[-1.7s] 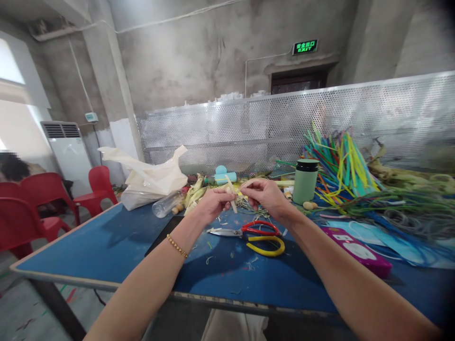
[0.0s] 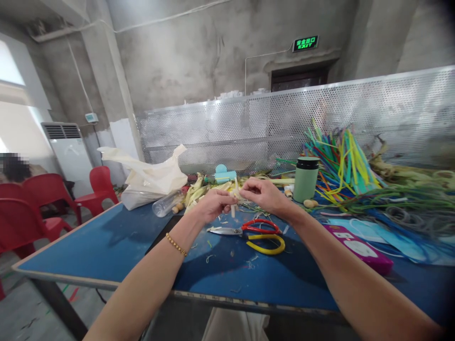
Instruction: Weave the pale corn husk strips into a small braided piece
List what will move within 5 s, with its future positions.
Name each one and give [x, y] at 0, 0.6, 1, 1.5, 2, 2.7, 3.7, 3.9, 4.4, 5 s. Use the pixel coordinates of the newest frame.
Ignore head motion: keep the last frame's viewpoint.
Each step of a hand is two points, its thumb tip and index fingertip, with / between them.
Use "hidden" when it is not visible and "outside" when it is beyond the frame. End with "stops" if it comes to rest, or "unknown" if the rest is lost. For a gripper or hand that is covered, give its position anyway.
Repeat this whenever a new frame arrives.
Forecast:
left hand: [240, 202]/[234, 203] [241, 202]/[234, 204] [241, 203]/[236, 204] [239, 208]/[234, 208] [237, 213]/[236, 213] [245, 202]/[242, 202] [243, 195]/[242, 200] [242, 191]/[239, 200] [243, 197]/[244, 201] [246, 200]/[244, 206]
right hand: [241, 193]/[245, 198] [239, 193]/[237, 197] [245, 197]/[244, 201] [242, 199]/[240, 200] [236, 205]/[237, 208] [247, 178]/[249, 185] [240, 193]/[246, 198] [239, 193]/[246, 199] [240, 190]/[246, 196] [240, 190]/[246, 201]

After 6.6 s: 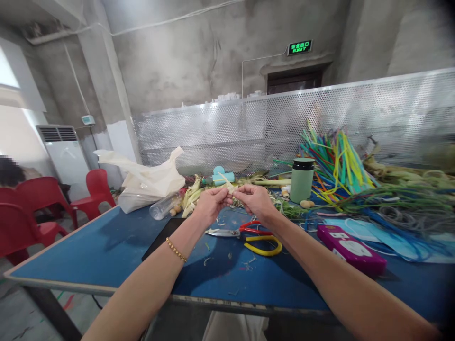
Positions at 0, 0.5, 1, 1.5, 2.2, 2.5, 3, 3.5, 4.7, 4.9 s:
left hand: [232, 189]/[231, 193] [235, 193]/[234, 195] [236, 193]/[234, 196] [237, 193]/[233, 198] [233, 187]/[232, 195] [235, 191]/[233, 196] [237, 193]/[233, 198] [237, 195]/[236, 197] [234, 197]/[231, 198] [233, 199]/[230, 198]

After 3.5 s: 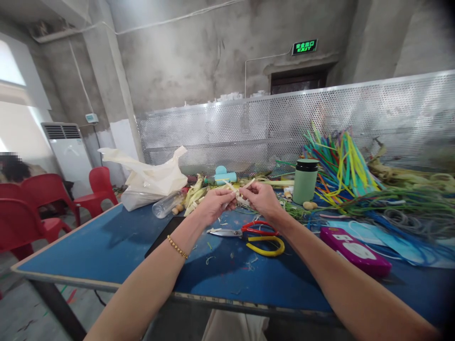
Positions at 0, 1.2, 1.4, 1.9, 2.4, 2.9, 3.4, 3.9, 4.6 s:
pale corn husk braid: [237, 192] [234, 191] [234, 190] [233, 190] [232, 190] [240, 200] [239, 202] [233, 198] [234, 198]
left hand: [240, 195]/[239, 197] [237, 197]/[233, 198] [236, 199]/[233, 198] [234, 197]/[231, 196] [237, 191]/[232, 198] [243, 200]/[238, 210] [246, 208]/[242, 213] [238, 195]/[231, 199] [239, 193]/[230, 203]
right hand: [240, 188]/[244, 196] [236, 194]/[238, 198] [236, 193]/[237, 196] [235, 192]/[234, 195] [239, 189]/[242, 199] [239, 194]/[242, 199] [237, 197]/[240, 202] [238, 193]/[240, 198] [240, 194]/[243, 200]

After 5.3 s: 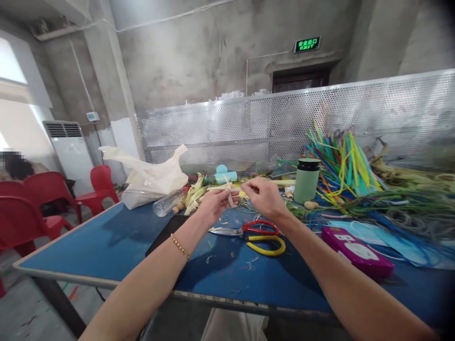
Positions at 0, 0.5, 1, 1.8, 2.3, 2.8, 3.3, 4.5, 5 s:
pale corn husk braid: [230, 193] [233, 191] [233, 189] [231, 189] [231, 191] [230, 192] [234, 195] [238, 197] [241, 204]
left hand: [233, 190]/[235, 191] [240, 194]/[239, 194] [240, 193]/[240, 199] [234, 189]/[237, 191] [234, 188]/[236, 189] [234, 187]/[234, 189] [239, 193]/[238, 195] [241, 197]/[238, 199] [246, 204]/[241, 208]
right hand: [243, 186]/[241, 190] [234, 197]/[236, 200] [235, 200]/[234, 200] [231, 200]/[234, 205] [232, 201]/[234, 205] [232, 197]/[236, 205] [236, 195]/[237, 198] [244, 184]/[242, 185] [239, 197]/[240, 201]

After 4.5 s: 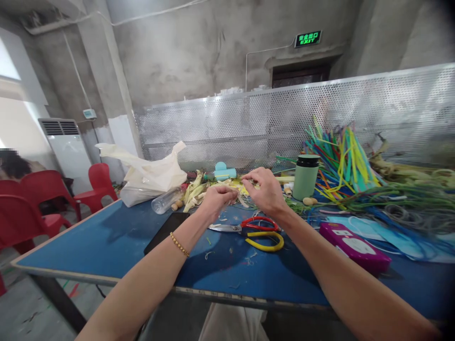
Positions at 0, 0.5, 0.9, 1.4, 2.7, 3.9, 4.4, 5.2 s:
pale corn husk braid: [238, 193] [242, 201] [242, 202] [242, 203] [239, 193] stops
left hand: [241, 194]/[238, 196] [246, 200]/[241, 205] [248, 203]/[241, 206] [249, 207]/[242, 210] [242, 195]/[237, 198] stops
right hand: [244, 181]/[242, 182] [239, 193]/[240, 198] [237, 194]/[239, 198] [236, 196]/[239, 199] [240, 192]/[241, 197] [238, 191]/[239, 191] [239, 191]/[241, 194] [239, 191]/[241, 195]

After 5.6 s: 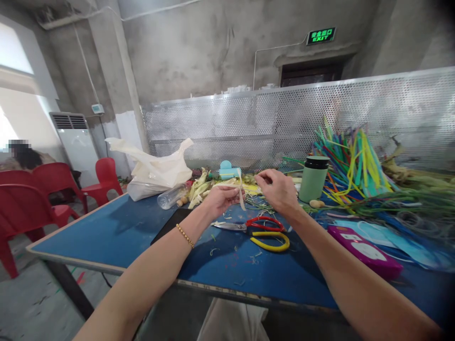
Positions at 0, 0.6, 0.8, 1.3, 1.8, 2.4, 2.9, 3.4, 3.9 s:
right hand: [255, 178]/[255, 182] [240, 190]/[243, 194] [241, 192]/[243, 196] [240, 194]/[241, 198] [241, 191]/[242, 194] [240, 193]/[242, 198] stops

